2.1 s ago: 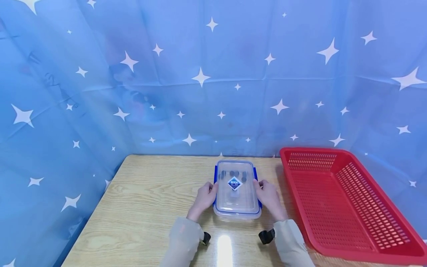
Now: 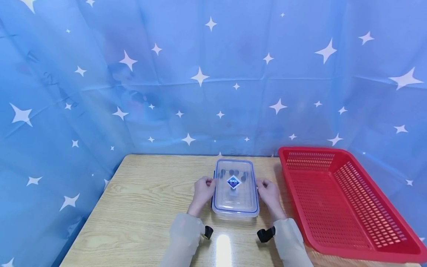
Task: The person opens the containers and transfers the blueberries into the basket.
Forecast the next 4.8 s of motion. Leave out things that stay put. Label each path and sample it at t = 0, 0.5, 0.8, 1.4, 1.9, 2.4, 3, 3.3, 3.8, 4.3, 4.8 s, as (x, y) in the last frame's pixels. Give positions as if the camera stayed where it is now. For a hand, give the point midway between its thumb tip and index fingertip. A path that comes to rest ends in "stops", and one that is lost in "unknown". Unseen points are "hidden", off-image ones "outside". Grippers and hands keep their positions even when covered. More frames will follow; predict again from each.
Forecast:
clear plastic lid with blue trim: (235, 186) (235, 186) (235, 186) (235, 183) (229, 180) (215, 180) (193, 184) (184, 189) (170, 200) (164, 209) (163, 215)
left hand: (219, 182) (223, 182) (223, 182) (222, 179) (216, 175) (201, 176) (179, 181) (170, 185) (157, 195) (151, 204) (151, 209)
right hand: (262, 183) (258, 184) (258, 183) (259, 181) (253, 178) (239, 179) (218, 182) (209, 186) (195, 198) (188, 209) (188, 214)

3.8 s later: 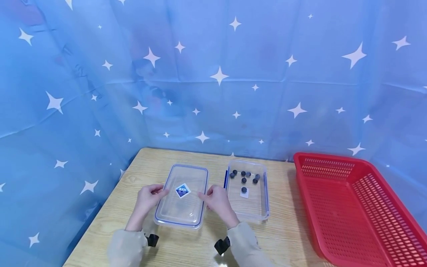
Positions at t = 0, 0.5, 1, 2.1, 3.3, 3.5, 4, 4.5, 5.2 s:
clear plastic lid with blue trim: (183, 195) (176, 204) (175, 209) stops
left hand: (170, 189) (164, 198) (163, 202) (165, 197) (213, 178) (222, 180) (232, 182) stops
right hand: (207, 196) (199, 206) (199, 210) (199, 199) (240, 172) (244, 171) (247, 175) (248, 182) (249, 189)

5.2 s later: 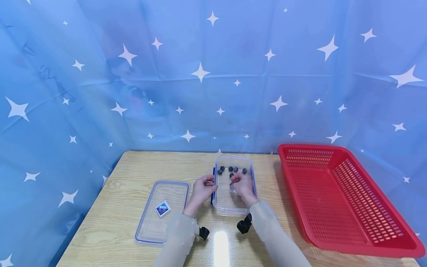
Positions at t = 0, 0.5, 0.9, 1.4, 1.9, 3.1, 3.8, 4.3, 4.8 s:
blueberry: (232, 185) (232, 185) (230, 181) (234, 169) (241, 159) (277, 149) (299, 152) (300, 157) (301, 161)
right hand: (237, 184) (237, 186) (236, 180) (239, 170) (247, 159) (285, 147) (307, 150) (307, 155) (308, 160)

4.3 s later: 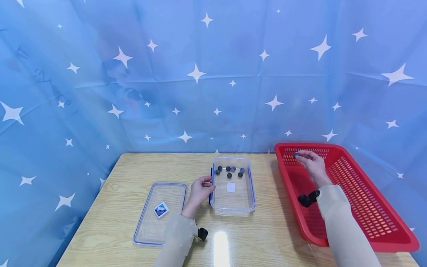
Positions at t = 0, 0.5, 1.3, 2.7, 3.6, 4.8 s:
right hand: (303, 154) (304, 159) (306, 149) (262, 141) (237, 157) (232, 164)

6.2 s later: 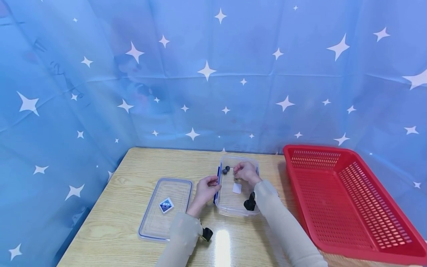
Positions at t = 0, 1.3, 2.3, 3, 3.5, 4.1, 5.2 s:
blueberry: (236, 175) (248, 153) (281, 147) (301, 149) (311, 159) (299, 179) hidden
right hand: (240, 175) (253, 151) (287, 144) (310, 146) (318, 155) (320, 163) (292, 143)

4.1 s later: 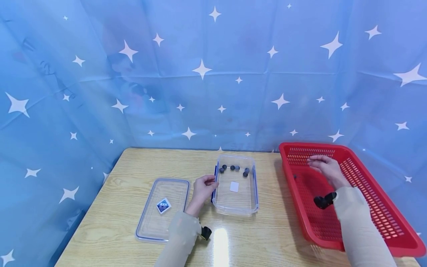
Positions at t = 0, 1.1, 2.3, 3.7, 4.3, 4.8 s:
right hand: (315, 160) (288, 141) (243, 152) (229, 167) (229, 172) (227, 175)

